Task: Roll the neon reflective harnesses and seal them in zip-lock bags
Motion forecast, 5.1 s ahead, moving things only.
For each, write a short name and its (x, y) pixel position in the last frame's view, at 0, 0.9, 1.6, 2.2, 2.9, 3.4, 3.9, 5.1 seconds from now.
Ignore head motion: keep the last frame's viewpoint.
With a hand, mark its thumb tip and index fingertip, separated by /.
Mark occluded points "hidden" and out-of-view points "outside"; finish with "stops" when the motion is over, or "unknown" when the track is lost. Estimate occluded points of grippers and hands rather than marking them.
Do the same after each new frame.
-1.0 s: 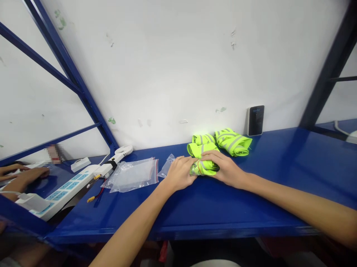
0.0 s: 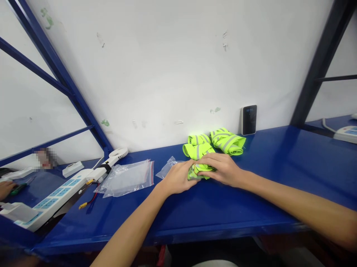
neon reflective harness: (200, 171) (200, 173) (197, 170) (198, 171) (191, 172) (180, 168) (182, 166) (207, 213)
clear zip-lock bag: (172, 170) (180, 174) (185, 173) (185, 173) (171, 165) (176, 169) (183, 168) (206, 213)
left hand: (199, 180)/(199, 168) (204, 186)/(202, 171) (203, 184)/(196, 164) (205, 183)/(195, 165) (194, 175)/(196, 163) (197, 182)/(205, 166) (197, 187)/(198, 157) (200, 174)/(197, 175)
right hand: (201, 174)/(197, 165) (211, 183)/(195, 167) (206, 180)/(194, 168) (203, 176)/(191, 160) (203, 175)/(194, 168) (203, 185)/(193, 182) (207, 176)/(202, 172) (201, 172)/(200, 173)

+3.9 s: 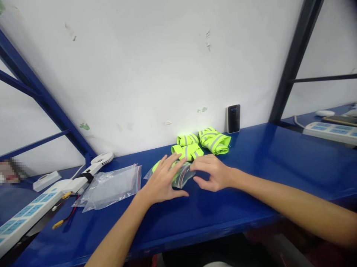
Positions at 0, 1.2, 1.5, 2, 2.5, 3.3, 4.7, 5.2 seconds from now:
neon reflective harness: (169, 171) (195, 217) (198, 217) (198, 215) stops
clear zip-lock bag: (170, 172) (194, 217) stops
left hand: (185, 190)/(186, 160) (188, 177)/(185, 178) (187, 175)/(187, 180) (182, 175)/(181, 180) (185, 176)/(185, 179) (184, 172)/(184, 174) (180, 175)/(180, 178) (184, 177)/(184, 180)
right hand: (194, 179)/(189, 176) (189, 175)/(188, 176) (190, 179)/(190, 181) (191, 174)/(193, 180) (190, 179)/(190, 180) (189, 175)/(189, 177) (189, 178)/(190, 181) (187, 179)/(189, 180)

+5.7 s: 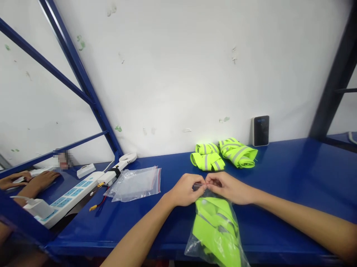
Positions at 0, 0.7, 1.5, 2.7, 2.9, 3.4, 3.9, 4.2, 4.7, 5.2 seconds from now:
neon reflective harness: (216, 228) (211, 222) (204, 212) (155, 158) (141, 162) (144, 160) stops
clear zip-lock bag: (216, 228) (211, 220) (204, 210) (158, 159) (144, 162) (146, 160) stops
neon reflective harness: (208, 161) (208, 161) (208, 161) (208, 161) (208, 161) (208, 161) (206, 167) (206, 183) (207, 195) (207, 184)
left hand: (207, 188)/(205, 192) (194, 179)/(195, 182) (189, 172)/(189, 177) (151, 168)/(159, 149) (164, 168)/(163, 162) (152, 152)/(152, 158) (194, 166)/(192, 162) (189, 161)/(194, 164) (195, 174)/(199, 174) (184, 163)/(179, 148)
right hand: (206, 187)/(210, 191) (211, 186)/(218, 188) (214, 181)/(228, 186) (216, 173)/(228, 183) (212, 180)/(226, 187) (219, 165)/(214, 159) (215, 177)/(206, 164) (219, 160)/(213, 156) (224, 214)/(201, 172) (215, 187)/(208, 179)

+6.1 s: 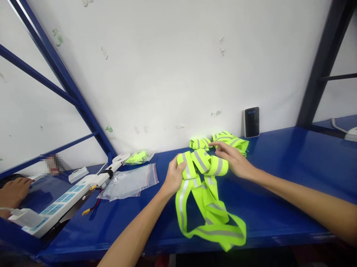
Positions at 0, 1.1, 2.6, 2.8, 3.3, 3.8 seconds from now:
neon reflective harness: (205, 191) (208, 195) (218, 209) stops
left hand: (187, 161)/(190, 160) (195, 175)/(199, 156) (205, 185)/(215, 174) (202, 185)/(213, 174) (199, 180)/(211, 168) (199, 180)/(209, 168)
right hand: (216, 150)/(208, 146) (208, 159)/(204, 148) (223, 153)/(217, 152) (288, 218)/(246, 186) (261, 202)/(239, 192) unknown

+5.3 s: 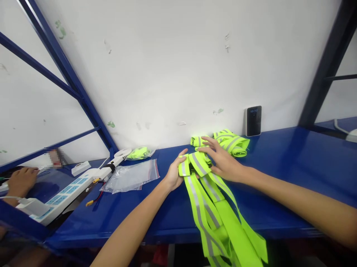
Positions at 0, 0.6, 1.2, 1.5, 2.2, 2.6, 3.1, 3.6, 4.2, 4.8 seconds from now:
left hand: (186, 156)/(188, 149) (192, 165)/(184, 144) (189, 157)/(188, 155) (189, 157)/(185, 150) (198, 165)/(199, 161) (199, 166)/(198, 161) (202, 166)/(200, 160) (200, 165)/(198, 157) (193, 166)/(191, 155) (204, 163)/(202, 157)
right hand: (208, 166)/(196, 151) (203, 153)/(202, 149) (207, 156)/(200, 149) (203, 161)/(198, 163) (201, 163)/(197, 161) (202, 163)/(199, 159) (206, 164)/(202, 152) (203, 159)/(196, 153) (201, 161)/(201, 154) (206, 155)/(207, 145)

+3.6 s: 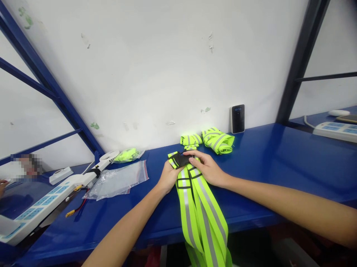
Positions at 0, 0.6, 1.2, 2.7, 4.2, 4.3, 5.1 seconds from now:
neon reflective harness: (201, 205) (200, 207) (202, 201) (193, 202) (189, 198) stops
left hand: (188, 164)/(186, 157) (182, 165)/(180, 154) (192, 162)/(191, 156) (185, 167)/(181, 152) (185, 160)/(180, 151) (184, 160)/(181, 150) (184, 160)/(183, 154)
right hand: (190, 158)/(184, 153) (189, 160)/(189, 153) (194, 154)/(194, 144) (192, 170)/(185, 154) (187, 166)/(184, 164) (187, 167)/(183, 163) (190, 166)/(188, 162)

